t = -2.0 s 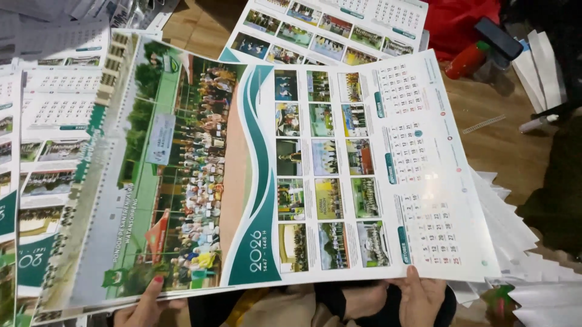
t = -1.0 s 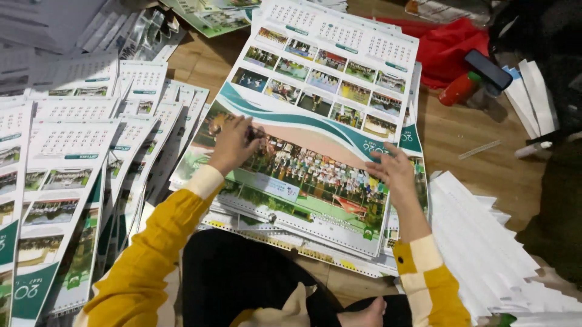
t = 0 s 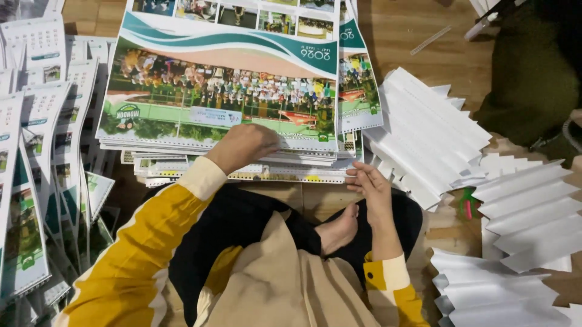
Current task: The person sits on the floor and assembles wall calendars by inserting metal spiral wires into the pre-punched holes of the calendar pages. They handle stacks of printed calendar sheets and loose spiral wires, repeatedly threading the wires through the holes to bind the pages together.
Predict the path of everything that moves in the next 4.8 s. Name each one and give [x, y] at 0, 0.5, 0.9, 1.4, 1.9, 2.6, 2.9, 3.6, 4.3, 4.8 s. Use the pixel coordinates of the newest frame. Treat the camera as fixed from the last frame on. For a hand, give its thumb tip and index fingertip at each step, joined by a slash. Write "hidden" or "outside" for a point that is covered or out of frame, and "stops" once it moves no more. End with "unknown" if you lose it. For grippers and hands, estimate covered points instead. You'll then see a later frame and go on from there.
2026 wall calendar set: [227, 59] [226, 66] [225, 71] [226, 69] [224, 70] [225, 70] [224, 69] [227, 61] [230, 45] [225, 71]
left hand: [277, 150]/[279, 143] [271, 148]/[287, 144] [276, 153]/[282, 144] [271, 140]/[280, 135] [270, 137]/[279, 133] [268, 135]/[278, 129] [269, 136]/[280, 129] [273, 139]/[286, 135] [263, 145]/[285, 136] [275, 134]/[284, 132]
right hand: [360, 173]/[354, 165] [342, 173]/[337, 161] [335, 176]/[327, 166] [332, 179]/[328, 158] [315, 185]/[311, 158] [341, 167]/[337, 151] [344, 159]/[341, 147] [334, 154]/[338, 142] [332, 179]/[346, 137] [355, 165]/[350, 154]

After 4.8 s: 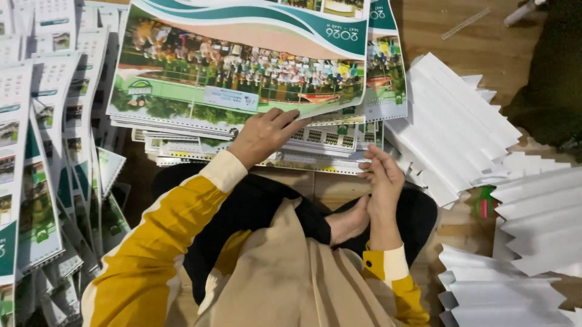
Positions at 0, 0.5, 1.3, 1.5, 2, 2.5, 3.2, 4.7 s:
2026 wall calendar set: [246, 50] [244, 52] [244, 43] [246, 43] [245, 41] [246, 40] [245, 42] [244, 38]
left hand: [294, 122]/[304, 120] [284, 111]/[305, 101] [304, 141]/[305, 127] [302, 136]/[305, 125] [291, 109]/[301, 106] [301, 136]/[309, 125] [293, 115]/[311, 107] [298, 116]/[298, 113]
right hand: [375, 159]/[371, 147] [359, 159]/[357, 144] [364, 145]/[361, 133] [369, 144]/[361, 132] [359, 144]/[358, 136] [355, 147]/[357, 138] [358, 148]/[353, 142] [356, 144]/[351, 143]

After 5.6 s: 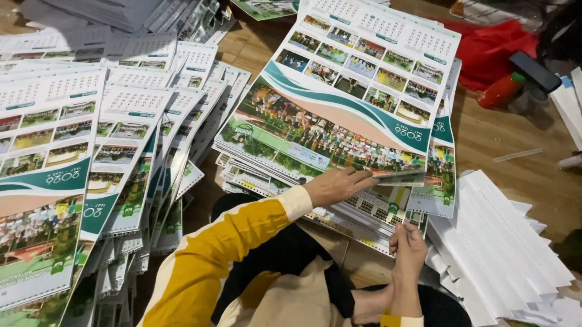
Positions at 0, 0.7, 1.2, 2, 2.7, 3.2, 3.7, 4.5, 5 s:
2026 wall calendar set: [344, 98] [336, 105] [342, 124] [341, 120] [338, 117] [337, 125] [332, 124] stops
left hand: [344, 183]/[376, 179] [348, 183]/[380, 180] [361, 184]/[392, 188] [361, 157]/[380, 150] [363, 143]/[366, 141] [368, 177]/[391, 182] [361, 211]/[369, 200] [373, 213]/[376, 196] [371, 174]/[373, 174]
right hand: [398, 225]/[399, 225] [400, 224]/[399, 223] [400, 225]/[395, 226] [406, 234]/[404, 223] [409, 230]/[405, 222] [407, 232]/[403, 224] [409, 226]/[408, 217] [399, 225]/[408, 213] [404, 217]/[409, 211]

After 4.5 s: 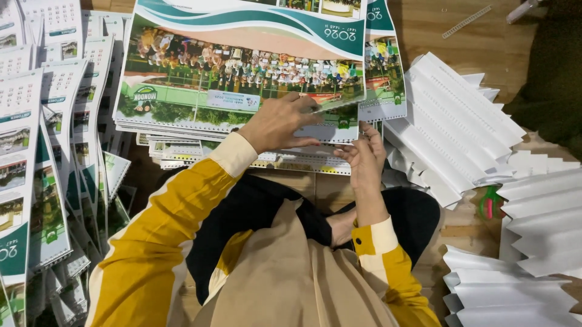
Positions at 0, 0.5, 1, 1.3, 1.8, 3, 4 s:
2026 wall calendar set: [246, 50] [244, 46] [251, 50] [247, 49] [240, 47] [278, 103] [314, 10]
left hand: [320, 142]/[318, 123] [305, 99]/[307, 99] [244, 22]/[245, 24] [157, 2]/[171, 9] [285, 82]/[284, 78] [162, 166]/[147, 161] [164, 36]/[117, 26]
right hand: [355, 142]/[361, 126] [356, 133]/[361, 124] [352, 143]/[350, 130] [352, 142]/[349, 130] [354, 141]/[349, 131] [378, 131]/[380, 128] [423, 46]/[451, 37]

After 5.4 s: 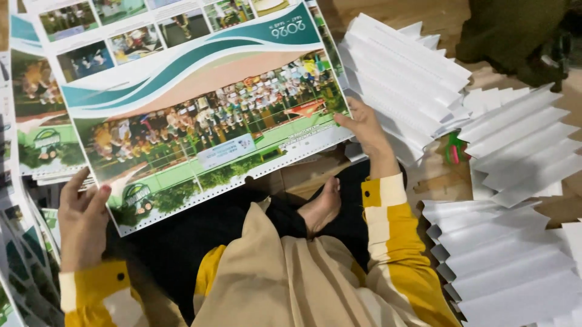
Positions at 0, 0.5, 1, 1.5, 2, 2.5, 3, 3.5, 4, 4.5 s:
2026 wall calendar set: [200, 95] [197, 85] [189, 72] [201, 101] [201, 98] [209, 112] [209, 112] [209, 112] [209, 112] [213, 108]
white metal spiral wire: hidden hidden hidden hidden hidden [375, 164] [283, 189] [246, 212] [218, 219] [206, 204]
left hand: [105, 188]/[89, 170] [146, 229]/[139, 211] [155, 224]/[151, 218] [166, 226]/[169, 221] [163, 222]/[172, 227] [230, 219]/[233, 203] [251, 203]/[251, 193] [252, 233]/[233, 210] [189, 231]/[190, 216] [181, 214]/[185, 209]
right hand: [332, 117]/[332, 101] [374, 129]/[381, 121] [377, 134]/[377, 122] [371, 140]/[372, 122] [374, 135]/[374, 122] [399, 144]/[397, 142] [279, 194]/[276, 189] [267, 205]/[254, 189] [264, 201]/[258, 206] [245, 186]/[240, 190]

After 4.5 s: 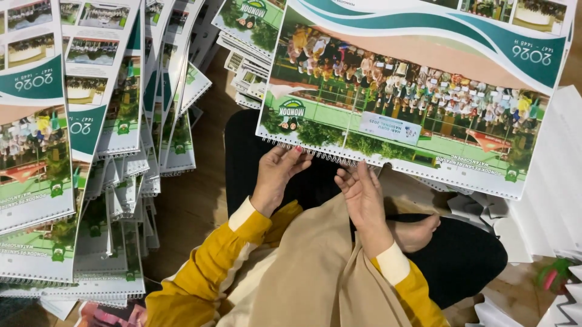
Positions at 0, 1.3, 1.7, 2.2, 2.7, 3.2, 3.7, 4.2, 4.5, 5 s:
left hand: [298, 149]/[299, 147] [294, 139]/[288, 150] [293, 140]/[288, 150] [297, 143]/[288, 148] [305, 146]/[291, 148] stops
right hand: [363, 165]/[356, 166] [356, 158]/[344, 166] [354, 158]/[341, 166] [358, 157]/[344, 167] [354, 159]/[355, 171] [371, 161]/[363, 170] [369, 163]/[364, 170] [375, 165]/[368, 173] [371, 166]/[363, 172] [375, 163]/[366, 169]

